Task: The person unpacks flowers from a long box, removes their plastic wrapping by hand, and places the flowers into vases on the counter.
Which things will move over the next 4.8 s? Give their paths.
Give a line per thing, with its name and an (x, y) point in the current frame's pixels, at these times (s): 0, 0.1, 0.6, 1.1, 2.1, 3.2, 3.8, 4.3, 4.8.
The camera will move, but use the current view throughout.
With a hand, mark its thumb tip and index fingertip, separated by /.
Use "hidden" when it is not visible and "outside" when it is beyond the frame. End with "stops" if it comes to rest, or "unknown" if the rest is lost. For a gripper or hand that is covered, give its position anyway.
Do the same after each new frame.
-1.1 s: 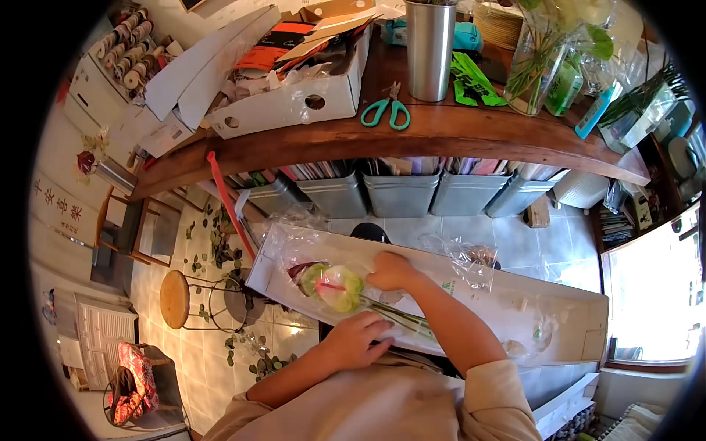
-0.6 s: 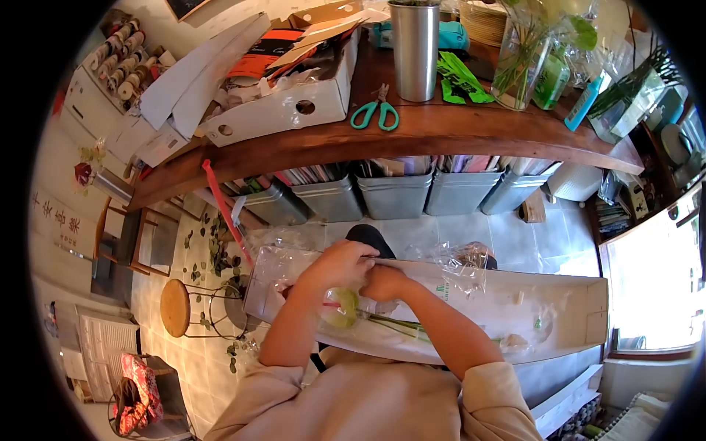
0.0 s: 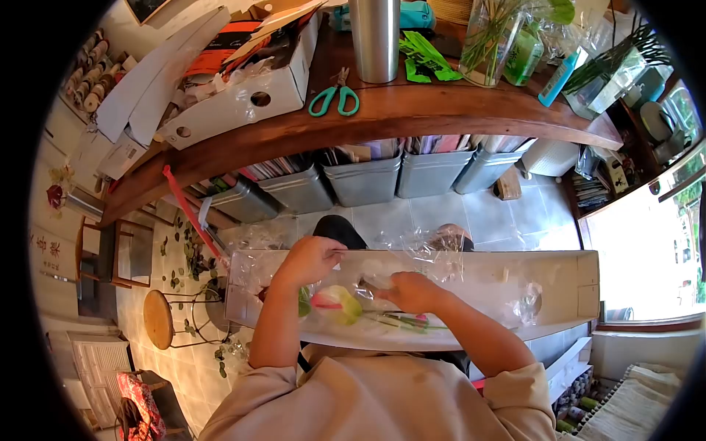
scrap of clear plastic wrap: hidden hidden hidden hidden hidden (418, 312) (418, 307) (429, 301) (434, 290)
left hand: (341, 256)/(343, 250) (338, 259)/(341, 246) (388, 301)/(381, 287) (382, 304)/(382, 302) (374, 299)/(376, 287) (392, 324)/(393, 313) (401, 330)/(406, 321) stops
right hand: (380, 297)/(394, 292) (382, 294)/(388, 294) (385, 278)/(386, 285) (383, 280)/(392, 277) (445, 298)/(455, 288) (444, 318)/(445, 305) (433, 317)/(430, 299) (461, 315)/(460, 301) (461, 308)/(466, 297)

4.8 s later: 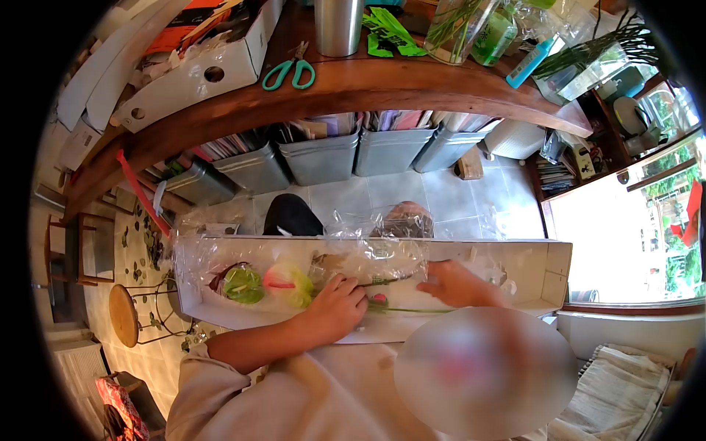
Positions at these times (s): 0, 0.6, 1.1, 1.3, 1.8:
scrap of clear plastic wrap: (392, 270) (327, 304) (282, 274) (88, 141) hidden
left hand: (360, 314)/(362, 302) (347, 317)/(349, 286) (271, 276)/(266, 269) (65, 148)/(69, 138) unknown
right hand: (421, 288)/(425, 277) (342, 313)/(339, 244) (319, 319)/(333, 266) (359, 309)/(364, 288) (405, 291)/(402, 287)

